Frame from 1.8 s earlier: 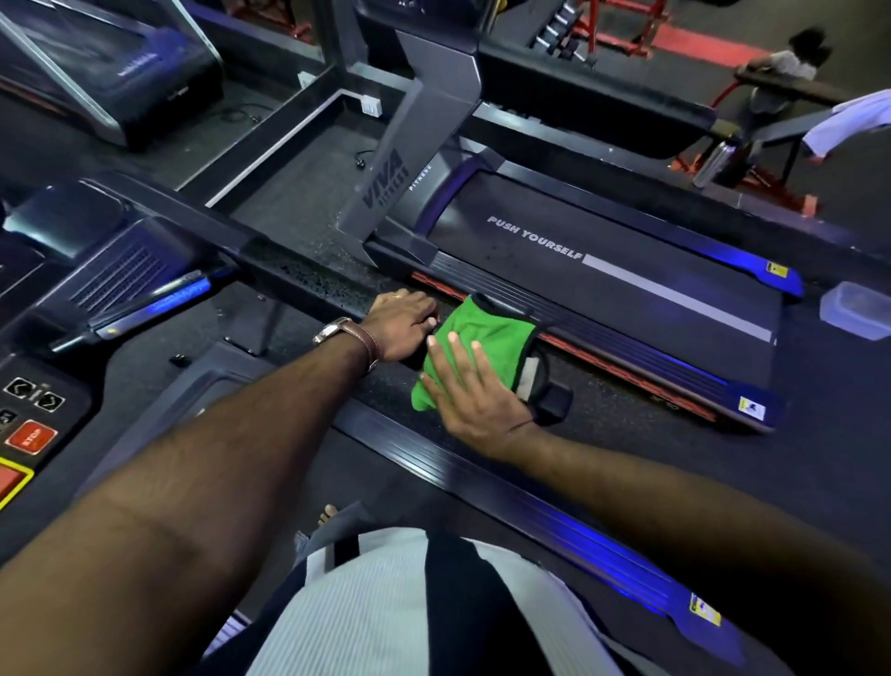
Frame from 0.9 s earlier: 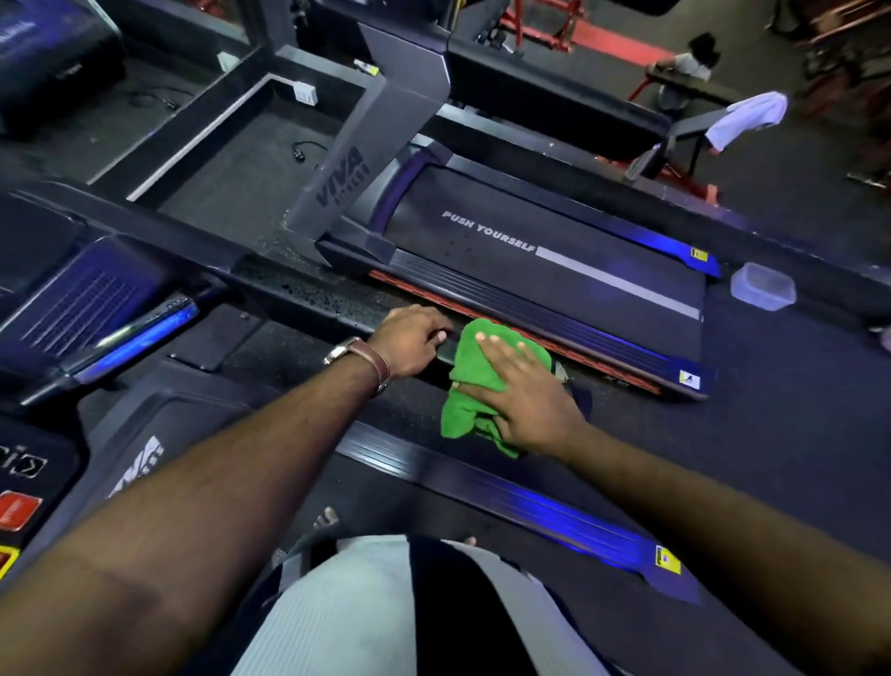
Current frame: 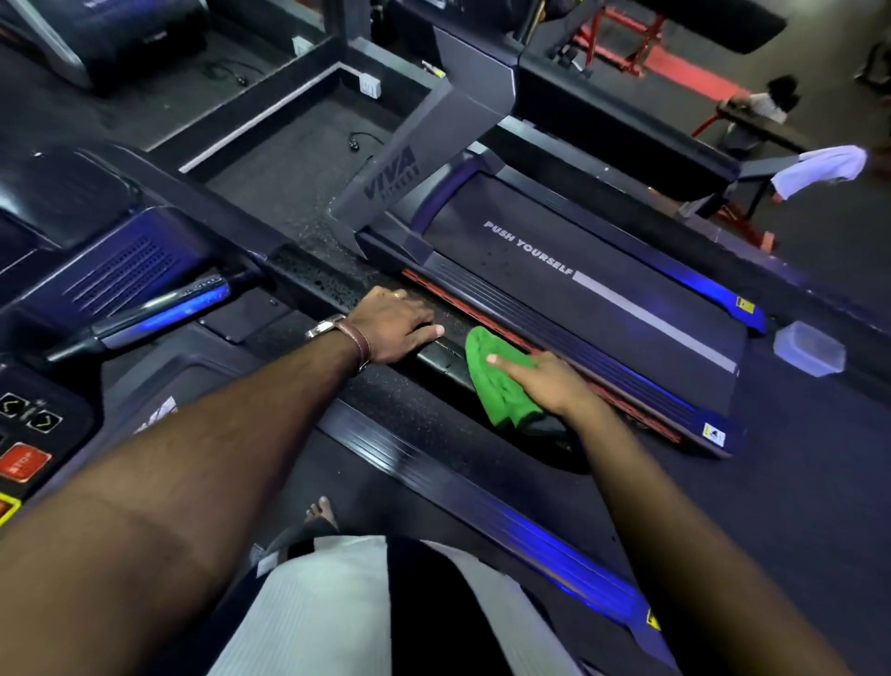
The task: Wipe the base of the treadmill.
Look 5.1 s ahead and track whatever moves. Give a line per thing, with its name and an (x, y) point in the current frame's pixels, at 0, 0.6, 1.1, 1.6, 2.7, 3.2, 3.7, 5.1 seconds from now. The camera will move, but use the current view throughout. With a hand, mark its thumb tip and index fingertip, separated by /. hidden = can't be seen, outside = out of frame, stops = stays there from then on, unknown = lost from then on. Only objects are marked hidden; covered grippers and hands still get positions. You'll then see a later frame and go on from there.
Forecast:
green and grey cleaning cloth: (507, 381) (480, 362) (429, 387) (439, 325) (407, 328) (395, 329) (384, 343) (345, 287)
left hand: (439, 329)/(424, 329) (426, 314)/(412, 324) (428, 313)/(409, 316) (372, 282)/(359, 296) (371, 284)/(365, 291) (339, 268)/(334, 279) (337, 269)/(340, 278) (285, 238)/(294, 239)
right hand: (478, 357)/(498, 382) (455, 405)/(439, 366) (451, 449)/(455, 444) (431, 317)/(430, 331) (407, 369)/(385, 329) (411, 380)/(364, 341) (387, 364)/(406, 296) (330, 278)/(332, 287)

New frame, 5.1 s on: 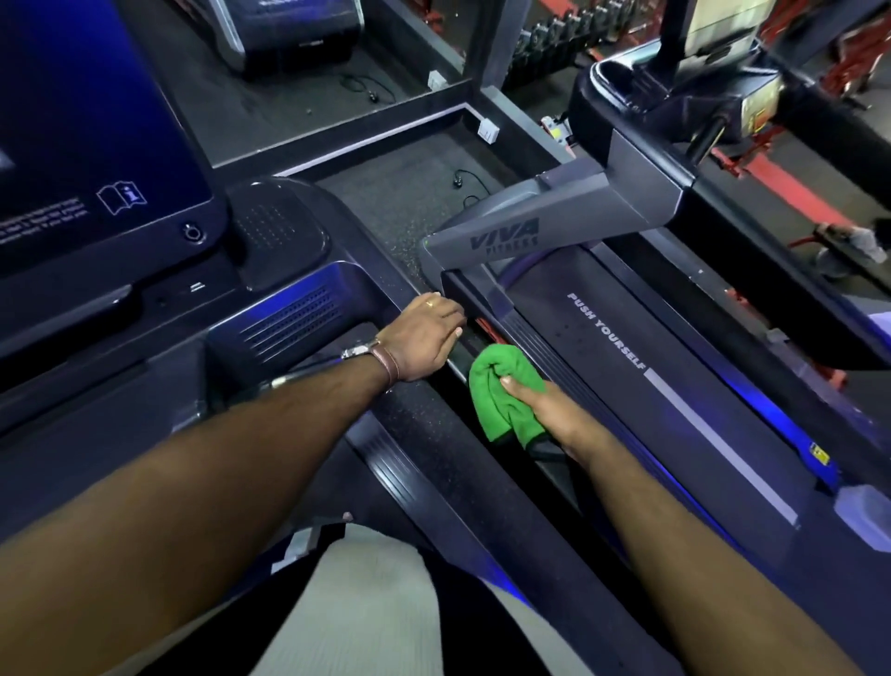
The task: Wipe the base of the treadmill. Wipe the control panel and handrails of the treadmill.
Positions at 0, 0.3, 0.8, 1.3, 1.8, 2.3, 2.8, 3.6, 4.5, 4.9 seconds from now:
green and grey cleaning cloth: (507, 396) (469, 387) (458, 351) (471, 397) (481, 355) (422, 322) (430, 317) (377, 269) (321, 211) (319, 184)
left hand: (459, 328)/(460, 325) (441, 319)/(439, 314) (388, 346)/(377, 347) (392, 342)/(383, 339) (398, 342)/(382, 324) (378, 330)/(383, 324) (382, 331)/(385, 327) (324, 328)/(305, 292) (316, 344)/(275, 281) (305, 328)/(274, 293)
right hand: (496, 384)/(489, 388) (460, 374)/(476, 355) (439, 397)/(433, 349) (486, 451)/(461, 407) (477, 349)/(470, 365) (417, 329)/(439, 297) (416, 352)/(417, 290) (357, 280)/(375, 230) (310, 229)/(319, 198) (306, 188)/(308, 196)

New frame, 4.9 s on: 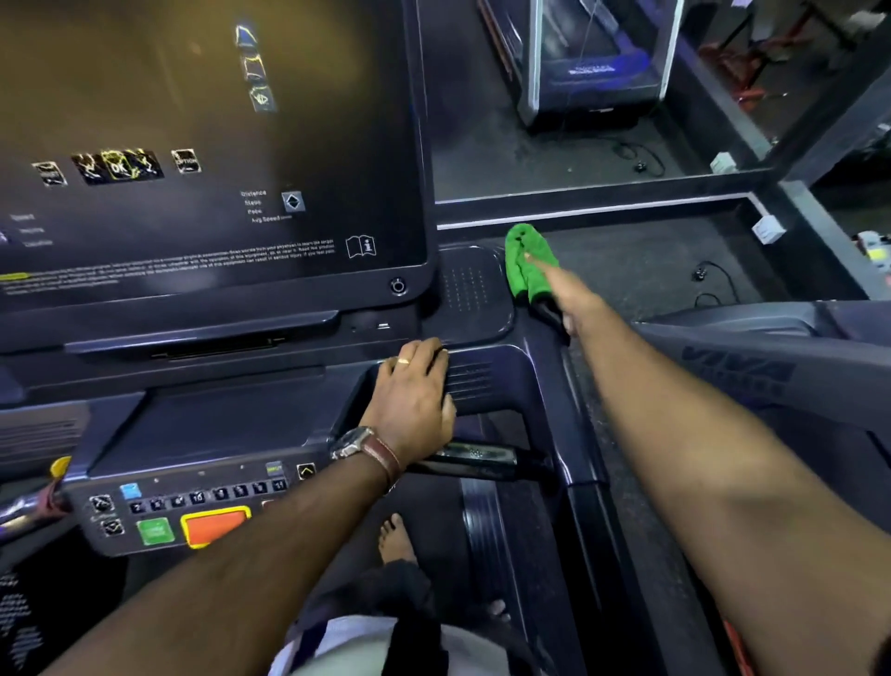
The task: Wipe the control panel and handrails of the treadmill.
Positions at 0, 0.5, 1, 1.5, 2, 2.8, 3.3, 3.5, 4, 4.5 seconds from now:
green and grey cleaning cloth: (530, 265) (474, 248) (495, 265) (489, 292) (440, 346) (527, 469) (439, 441) (477, 439) (437, 448) (413, 439)
left hand: (449, 401)/(440, 355) (443, 394)/(432, 361) (430, 391)/(417, 358) (415, 389)/(403, 341) (400, 393)/(391, 336) (415, 419)/(400, 417) (377, 427)/(378, 424) (374, 424)/(379, 423) (358, 418)/(385, 414) (360, 415)/(389, 408)
right hand: (515, 266)/(515, 271) (469, 246)/(493, 243) (458, 295)/(465, 255) (451, 325)/(466, 283) (460, 412)/(437, 400) (530, 498)/(512, 450) (393, 453)/(433, 385) (476, 505)/(480, 419) (449, 492)/(444, 420) (411, 491)/(396, 429)

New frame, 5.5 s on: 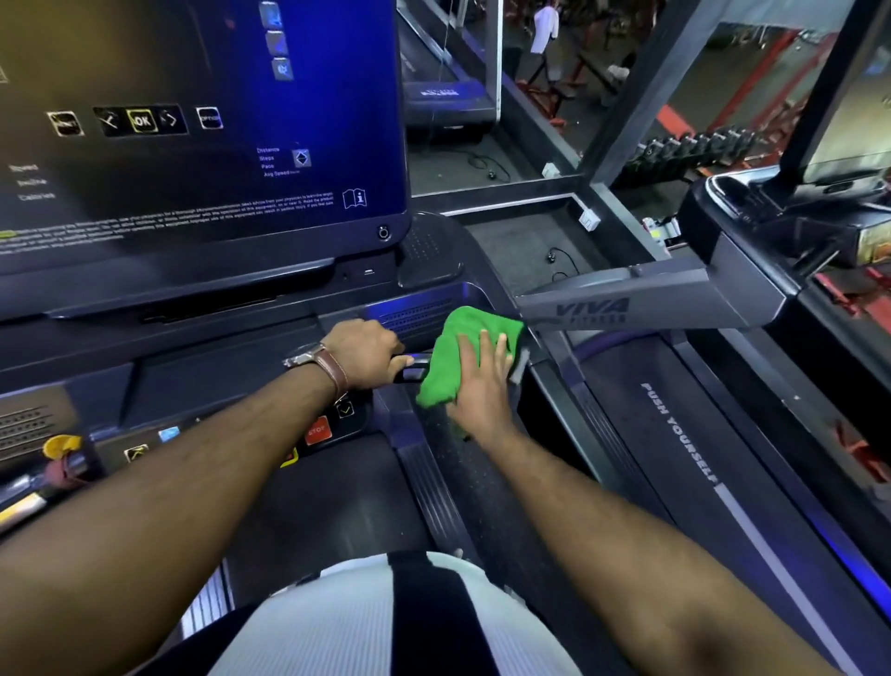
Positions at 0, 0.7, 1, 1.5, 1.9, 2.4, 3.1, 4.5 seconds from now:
green and grey cleaning cloth: (469, 354) (418, 353) (438, 360) (404, 373) (439, 363) (423, 369) (432, 366) (393, 430)
left hand: (410, 356)/(393, 354) (401, 366)/(407, 326) (433, 373)/(423, 322) (390, 361)/(397, 314) (401, 354)/(403, 327) (383, 344)/(398, 329) (385, 350)/(400, 326) (392, 358)/(388, 353)
right hand: (450, 410)/(464, 342) (419, 398)/(398, 352) (396, 431)/(417, 346) (380, 396)/(401, 337) (422, 390)/(427, 340) (390, 381)/(398, 345) (433, 390)/(409, 356) (421, 423)/(400, 405)

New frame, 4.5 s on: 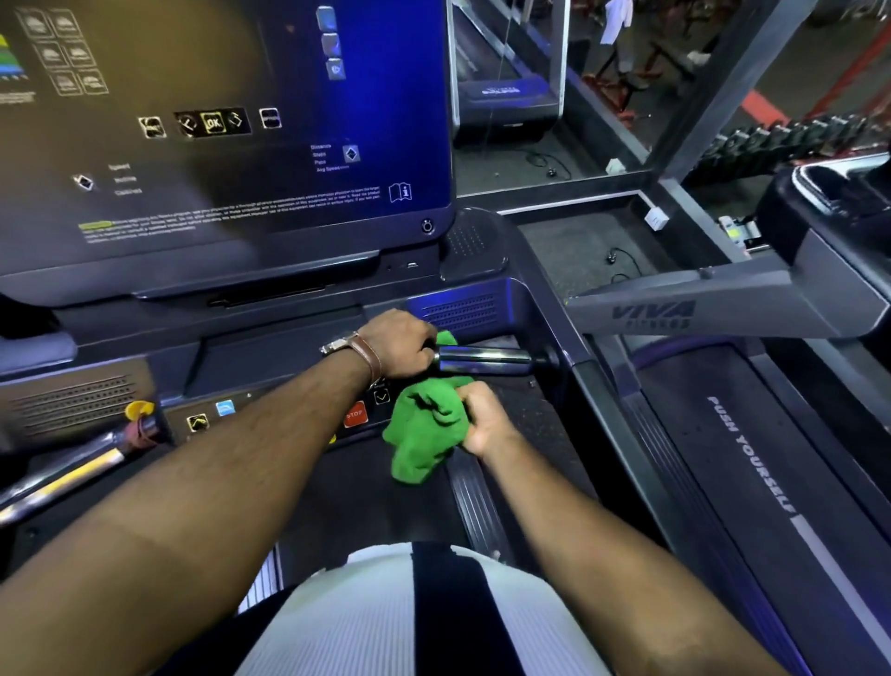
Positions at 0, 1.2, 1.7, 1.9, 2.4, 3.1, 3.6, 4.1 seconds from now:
green and grey cleaning cloth: (426, 421) (572, 397) (582, 423) (552, 373) (495, 367) (153, 559) (144, 453) (90, 474)
left hand: (429, 350)/(426, 345) (495, 362)/(460, 351) (492, 362)/(458, 353) (493, 362)/(458, 355) (454, 384)/(441, 378) (100, 636)/(83, 615) (25, 530)/outside outside
right hand: (454, 416)/(434, 396) (562, 397)/(553, 352) (566, 427)/(564, 376) (540, 371)/(538, 331) (502, 348)/(482, 326) (154, 528)/(94, 501) (102, 491)/(54, 441) (50, 510)/outside

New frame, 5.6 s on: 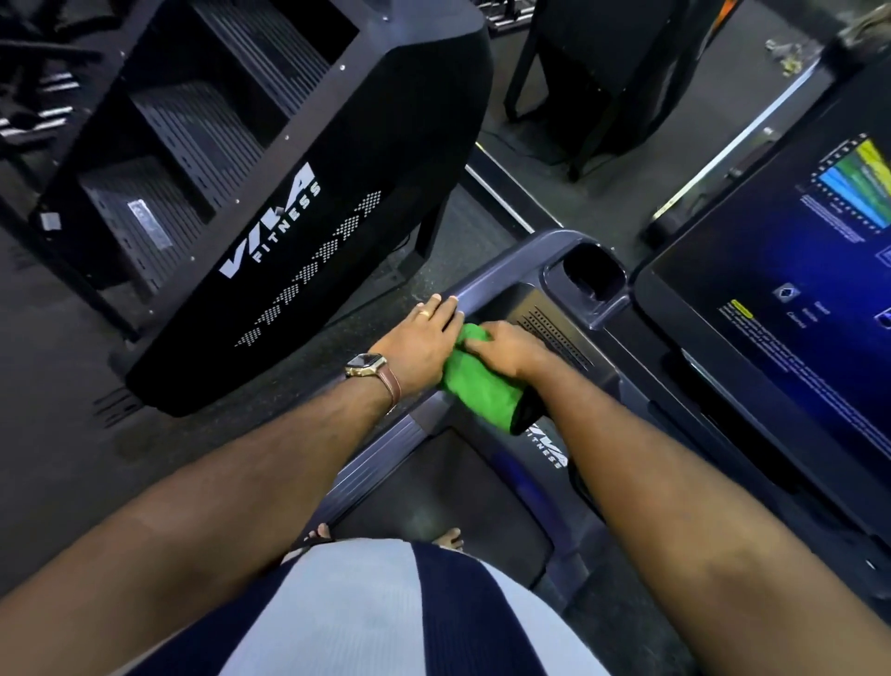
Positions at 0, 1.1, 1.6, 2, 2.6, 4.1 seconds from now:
green and grey cleaning cloth: (487, 381) (494, 397) (530, 416) (507, 360) (487, 393) (522, 385)
right hand: (465, 341)/(478, 346) (478, 360)/(496, 349) (503, 377)/(530, 364) (471, 377)/(480, 336) (473, 359)/(495, 356) (506, 398)/(500, 392)

